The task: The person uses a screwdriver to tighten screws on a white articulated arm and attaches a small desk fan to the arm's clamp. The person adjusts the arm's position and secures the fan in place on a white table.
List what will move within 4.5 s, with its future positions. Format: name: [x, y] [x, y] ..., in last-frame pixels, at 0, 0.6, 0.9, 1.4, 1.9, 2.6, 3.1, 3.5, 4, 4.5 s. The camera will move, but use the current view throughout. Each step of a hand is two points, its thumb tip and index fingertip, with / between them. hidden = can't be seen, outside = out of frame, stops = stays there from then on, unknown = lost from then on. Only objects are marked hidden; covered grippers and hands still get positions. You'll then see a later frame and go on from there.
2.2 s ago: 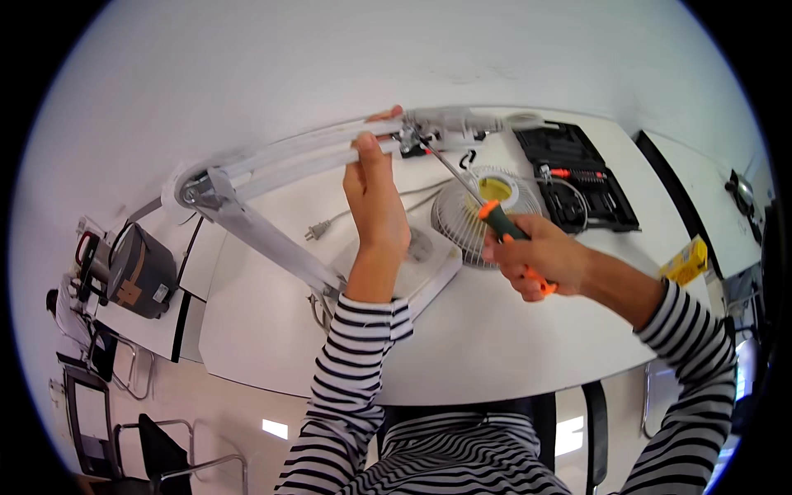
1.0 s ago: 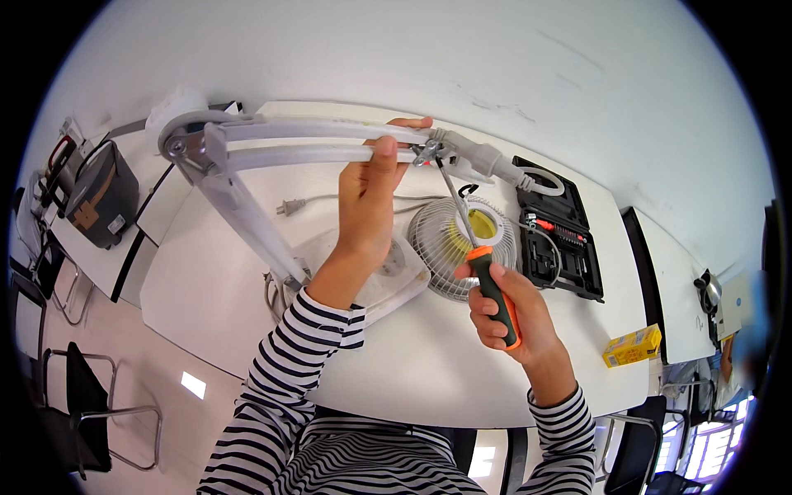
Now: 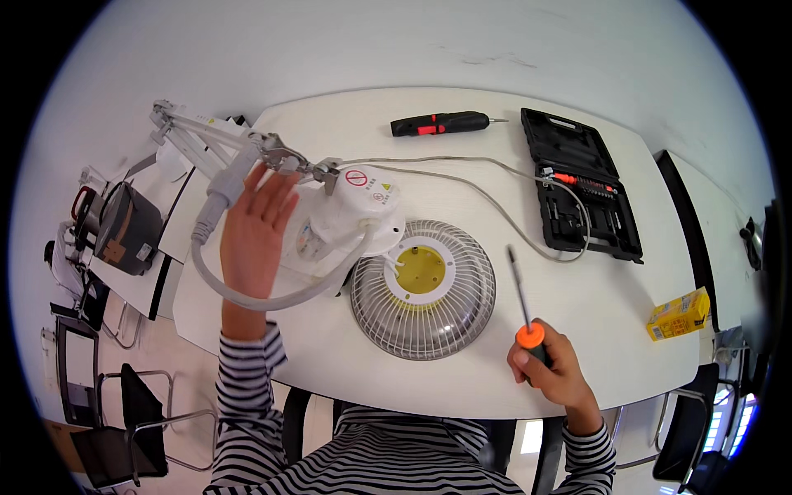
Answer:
orange and black screwdriver: [530, 335] [505, 228] [573, 237] [552, 272] [525, 311] stops
white articulated arm: [223, 139] [252, 114] [252, 114] [252, 114] [252, 114] [277, 68] [291, 40] [300, 25] [290, 36] [314, 46]
left hand: [235, 185]/[266, 165] [390, 332]/[387, 308] [401, 375]/[390, 378] [406, 386]/[401, 377] [391, 369]/[389, 353] [423, 276]/[398, 232] [429, 285]/[410, 233] [431, 287]/[412, 235] [430, 288]/[408, 238] [316, 303]/[296, 262]
right hand: [514, 356]/[518, 351] [510, 212]/[513, 191] [577, 244]/[580, 204] [547, 300]/[548, 255] [509, 267]/[532, 199] [423, 184]/[417, 119] [441, 180]/[432, 103] [451, 175]/[430, 101] [411, 231]/[426, 100] [458, 291]/[495, 180]

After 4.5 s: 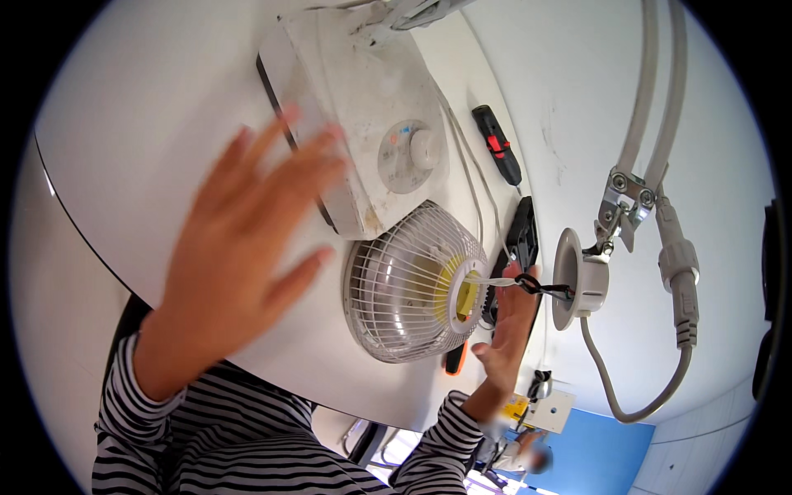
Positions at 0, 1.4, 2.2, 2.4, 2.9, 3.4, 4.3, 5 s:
round caged fan head: [415, 285] [418, 284] [419, 284] [422, 289] [434, 318] [453, 292] [461, 244] [444, 240]
left hand: [302, 242]/[342, 164] [338, 377]/[342, 311] [305, 353]/[326, 310] [312, 315]/[342, 291] [395, 286]/[424, 299] [383, 265]/[434, 268] [397, 227]/[441, 231] [398, 259]/[412, 225]
right hand: [477, 349]/[529, 270] [453, 293]/[490, 266] [452, 301]/[465, 295] [458, 306]/[471, 299] [477, 330]/[490, 329] [499, 352]/[514, 325] [544, 329]/[578, 271] [538, 316]/[548, 238]

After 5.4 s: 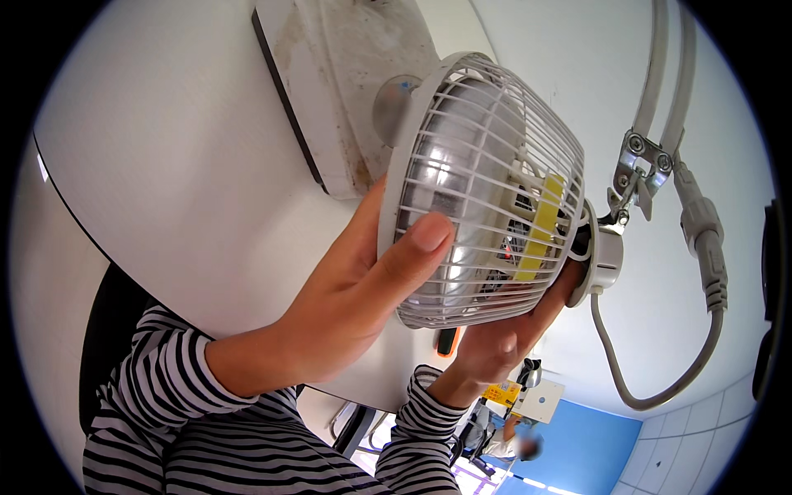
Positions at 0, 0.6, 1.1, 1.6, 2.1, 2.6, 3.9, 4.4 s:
white articulated arm: [668, 80] [667, 85] [670, 85] [669, 80] [673, 86] [678, 84] [612, 90] outside
round caged fan head: [483, 192] [481, 208] [498, 222] [516, 226] [529, 234] [511, 228] [466, 227] [424, 192]
left hand: [438, 209]/[449, 176] [432, 212]/[445, 188] [477, 275]/[463, 210] [515, 328]/[466, 208] [525, 335]/[465, 214] [528, 378]/[466, 225] [430, 313]/[406, 214] [334, 261]/[380, 196]
right hand: [523, 336]/[570, 251] [601, 328]/[608, 262] [586, 306]/[603, 253] [573, 305]/[585, 255] [576, 308]/[586, 260] [575, 308]/[580, 263] [575, 304]/[578, 238] [474, 292]/[463, 253]

